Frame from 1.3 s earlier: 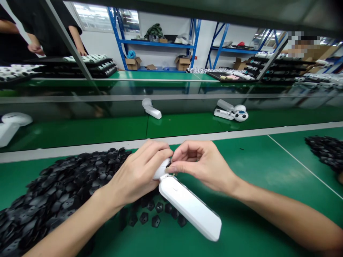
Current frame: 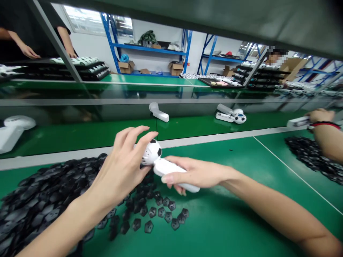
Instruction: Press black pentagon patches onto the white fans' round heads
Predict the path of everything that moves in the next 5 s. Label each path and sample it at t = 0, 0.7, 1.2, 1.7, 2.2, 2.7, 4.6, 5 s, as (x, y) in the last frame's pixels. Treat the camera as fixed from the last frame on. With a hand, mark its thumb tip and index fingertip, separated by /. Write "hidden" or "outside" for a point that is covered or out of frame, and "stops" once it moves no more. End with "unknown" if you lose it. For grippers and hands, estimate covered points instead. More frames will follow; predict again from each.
white handheld fan: (167, 168) (211, 155) stops
white handheld fan: (159, 113) (159, 113) (149, 111) (136, 150) (156, 153) (155, 151) (151, 151) (151, 150)
black pentagon patch: hidden hidden hidden hidden hidden (177, 196) (180, 170) (180, 173)
left hand: (145, 153)/(154, 137) (132, 157)/(135, 147) (121, 119)/(113, 119) (133, 115)/(126, 118) (180, 139)/(165, 131) (179, 142)/(164, 129) (160, 136)/(155, 134) (159, 135)/(154, 134)
right hand: (158, 185)/(157, 175) (183, 122)/(185, 114) (152, 120)/(155, 113) (150, 165)/(153, 142) (177, 208)/(182, 212) (192, 203)/(188, 211) (186, 173)/(182, 185) (189, 177)/(187, 185)

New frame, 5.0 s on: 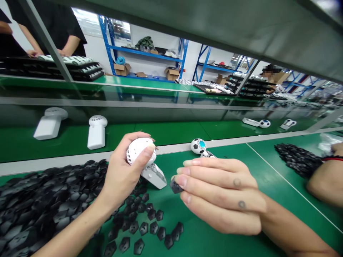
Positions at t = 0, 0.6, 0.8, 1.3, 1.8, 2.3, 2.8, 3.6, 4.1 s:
white handheld fan: (146, 161) (151, 164) (153, 163) (153, 164) (155, 162) (152, 162) (147, 160) (155, 189) (158, 191)
black pentagon patch: (176, 186) (160, 165) (162, 162) (162, 166) (160, 163) (158, 161) (151, 152) hidden hidden
left hand: (155, 143)/(149, 141) (152, 146)/(157, 144) (158, 149)/(160, 146) (175, 163)/(163, 150) (175, 162)/(166, 152) (172, 158)/(160, 144) (159, 137)/(152, 139) (157, 146)/(153, 150) (159, 147)/(155, 153)
right hand: (186, 189)/(184, 199) (161, 166)/(159, 163) (161, 166)/(160, 161) (172, 165)/(161, 161) (159, 196)/(146, 142) (165, 182)/(167, 174) (162, 216)/(163, 217) (155, 166)/(154, 173) (149, 173)/(155, 175)

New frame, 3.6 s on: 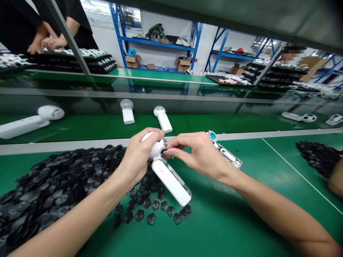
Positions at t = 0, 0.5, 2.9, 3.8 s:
white handheld fan: (166, 171) (169, 173) hidden (169, 140)
right hand: (166, 152)/(165, 157) (160, 157)/(166, 159) (32, 117)/(60, 121) (162, 199)/(163, 193)

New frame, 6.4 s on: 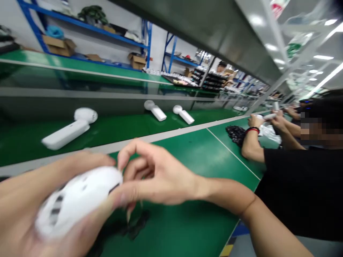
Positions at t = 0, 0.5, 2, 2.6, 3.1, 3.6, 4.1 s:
white handheld fan: hidden (103, 153) (90, 124) (95, 129) (104, 134) (91, 124) (76, 113)
black pentagon patch: (114, 189) (110, 154) hidden hidden hidden hidden hidden
black pentagon patch: hidden (153, 210) (113, 149) (109, 161) hidden hidden hidden
right hand: (88, 243)/(121, 174) (154, 220)/(150, 215) (104, 162)/(115, 151) (106, 164)/(108, 164) (105, 196)/(92, 136) (138, 203)/(139, 189) (156, 218)/(156, 222)

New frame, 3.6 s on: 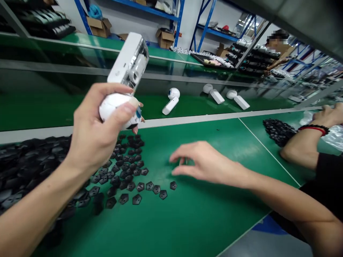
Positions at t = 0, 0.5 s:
white handheld fan: (135, 91) (124, 77)
right hand: (167, 170)/(166, 160) (178, 186)/(178, 189)

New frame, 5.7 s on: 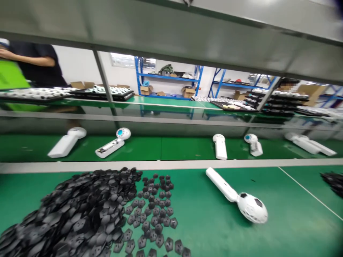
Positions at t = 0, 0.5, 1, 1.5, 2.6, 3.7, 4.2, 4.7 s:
white handheld fan: (114, 143) (114, 143) (136, 140) (170, 153) (182, 173) (191, 172) (186, 170) (186, 174)
black pentagon patch: hidden (181, 249) (181, 249) (191, 227) (205, 163) hidden (200, 167) (194, 167)

